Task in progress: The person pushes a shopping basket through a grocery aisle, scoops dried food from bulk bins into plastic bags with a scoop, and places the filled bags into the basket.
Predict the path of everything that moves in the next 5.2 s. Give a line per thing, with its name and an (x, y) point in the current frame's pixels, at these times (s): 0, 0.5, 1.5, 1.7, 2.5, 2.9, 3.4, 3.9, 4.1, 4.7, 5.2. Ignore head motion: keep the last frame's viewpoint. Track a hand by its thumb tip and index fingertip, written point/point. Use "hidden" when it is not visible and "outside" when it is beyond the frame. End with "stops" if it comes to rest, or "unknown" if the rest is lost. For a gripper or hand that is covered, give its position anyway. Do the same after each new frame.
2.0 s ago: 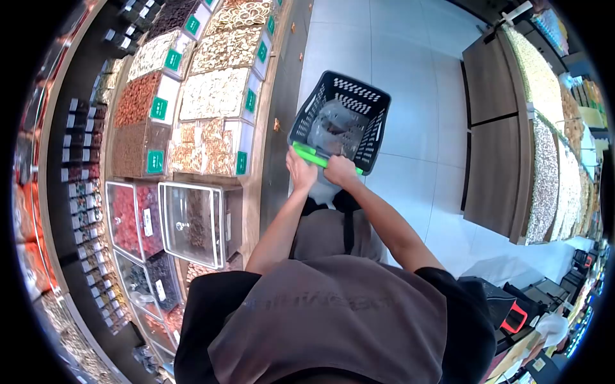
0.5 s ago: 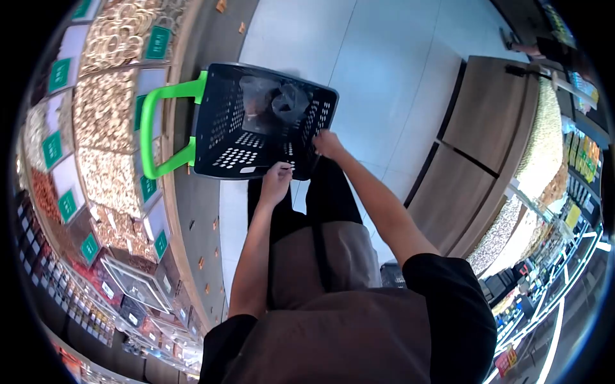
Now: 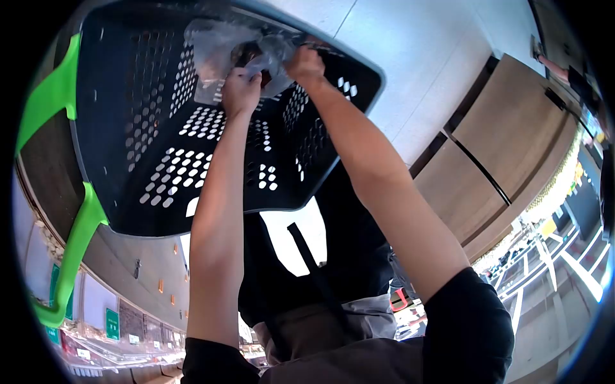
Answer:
clear plastic bag: (264, 60) (283, 292) outside outside hidden hidden hidden hidden hidden hidden hidden
left hand: (258, 70)/(244, 73) (203, 322)/(209, 316) outside outside unknown
right hand: (288, 62)/(298, 57) (411, 250)/(408, 253) outside outside unknown

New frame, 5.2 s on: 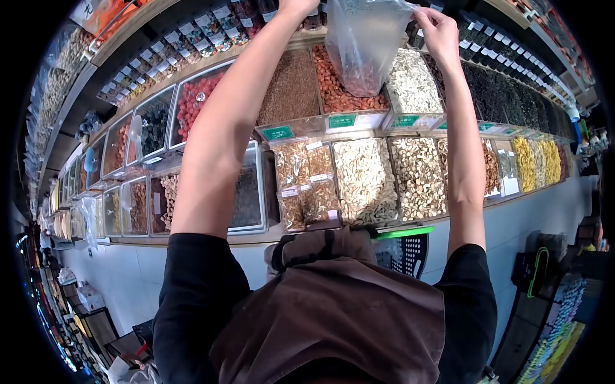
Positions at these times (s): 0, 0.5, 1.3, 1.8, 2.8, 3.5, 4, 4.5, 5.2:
clear plastic bag: (363, 43) (351, 28) (245, 194) (242, 202) (241, 201) stops
left hand: outside outside (206, 249)/(202, 248) (207, 256)/(206, 255) (214, 259)/(214, 260) (215, 257)/(215, 256) stops
right hand: (416, 12)/(416, 11) outside (389, 81)/(387, 76) (375, 74)/(379, 72) (368, 73)/(375, 73) (357, 75)/(373, 66) (361, 63)/(368, 60) (383, 75)/(385, 72) (387, 78)/(385, 75)

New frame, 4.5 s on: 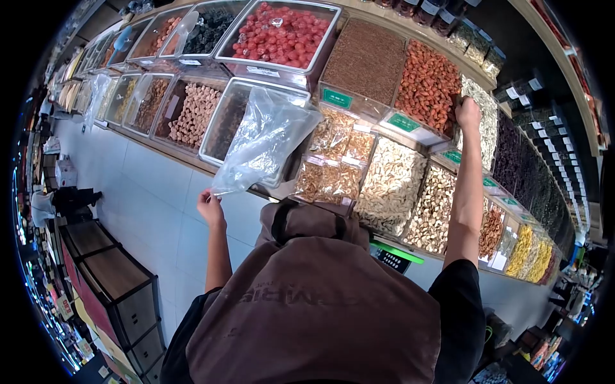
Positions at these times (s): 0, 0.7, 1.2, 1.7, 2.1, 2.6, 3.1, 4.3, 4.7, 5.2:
clear plastic bag: (264, 137) (266, 140) (266, 140) (266, 140) (267, 140) (267, 139) (267, 139) (257, 144) (231, 159) (243, 148)
left hand: (214, 190)/(213, 189) (214, 189)/(214, 189) (214, 190)/(214, 190) (215, 189)/(215, 188) (215, 188)/(215, 188) (214, 189)/(215, 189) (215, 188)/(216, 189) (197, 194)/(215, 179) (204, 177)/(189, 164) (188, 140)/(189, 138)
right hand: (461, 106)/(463, 105) (463, 111)/(462, 107) (470, 99)/(469, 89) (464, 115)/(464, 112) (469, 88)/(469, 85) (434, 85)/(458, 80) (436, 79)/(459, 78) (310, 132)/(322, 110) (295, 130)/(299, 131) (296, 148)/(302, 150)

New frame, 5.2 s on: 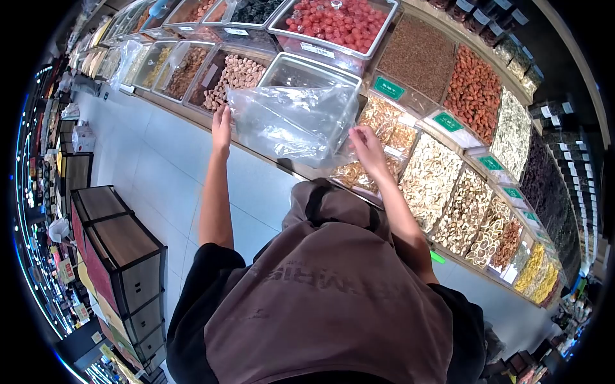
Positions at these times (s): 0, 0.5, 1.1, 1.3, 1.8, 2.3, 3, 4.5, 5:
clear plastic bag: (291, 123) (284, 119) (285, 107) (292, 110) (289, 123) (278, 134) (294, 138) (296, 86) (303, 84)
left hand: (231, 107)/(229, 107) (251, 155)/(256, 145) (238, 133)/(242, 128) (240, 136)/(244, 132) (237, 136)/(238, 130) (232, 140)/(230, 134) (239, 136)/(238, 132) (236, 105)/(233, 92) (272, 123)/(261, 105)
right hand: (350, 130)/(353, 133) (331, 122)/(337, 130) (353, 111)/(343, 113) (350, 121)/(341, 122) (262, 142)/(261, 134) (256, 121)/(245, 126) (250, 137)/(250, 130) (278, 119)/(274, 101) unknown

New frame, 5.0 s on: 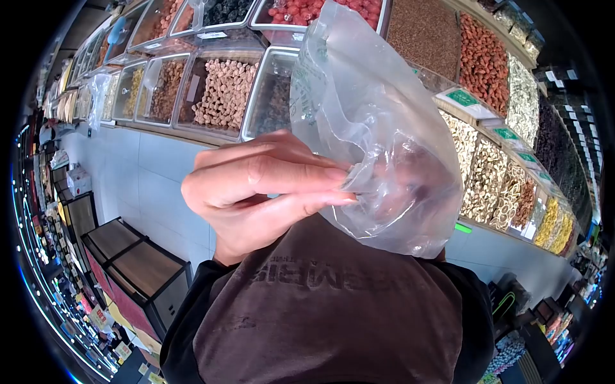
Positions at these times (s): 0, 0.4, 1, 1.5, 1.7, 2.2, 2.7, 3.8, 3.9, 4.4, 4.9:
clear plastic bag: (378, 139) (371, 141) (380, 144) (381, 152) (386, 146) (379, 145) (382, 144) (293, 93) (295, 92) (296, 92) (308, 98)
left hand: (344, 198)/(327, 177) (317, 182)/(299, 161) (312, 166)/(299, 153) (340, 183)/(328, 169) (341, 178)/(322, 167) (318, 162)/(295, 147) (339, 173)/(325, 161) (245, 165)/(241, 161) (237, 154)/(234, 153) (237, 115)/(237, 117) (238, 105)/(240, 109)

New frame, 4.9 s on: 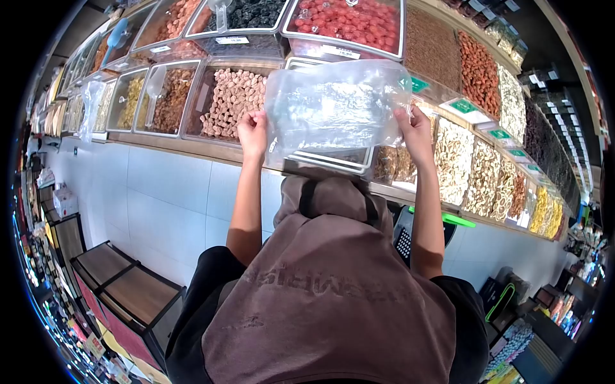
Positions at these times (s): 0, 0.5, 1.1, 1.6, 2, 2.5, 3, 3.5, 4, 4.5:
black shopping basket with green handle: (423, 238) (423, 238) (423, 238) (423, 238) (423, 238) (415, 248) (413, 255) (402, 269) (370, 260) (311, 264)
clear plastic bag: (336, 108) (329, 107) (335, 106) (346, 120) stops
left hand: (265, 113)/(266, 116) (316, 96)/(309, 73) (318, 101)/(316, 78) (402, 214)/(399, 211) (450, 231)/(453, 230) (472, 229)/(480, 225) (460, 236)/(463, 231) (404, 268)/(405, 266) (336, 297)/(337, 294) (289, 337)/(288, 334)
right hand: (395, 113)/(393, 112) (337, 107)/(355, 80) (337, 124)/(359, 105) (375, 264)/(375, 266) (333, 298)/(328, 296) (346, 299)/(339, 299) (427, 244)/(428, 246) (391, 276)/(387, 275) (335, 306)/(335, 305) (299, 342)/(304, 336)

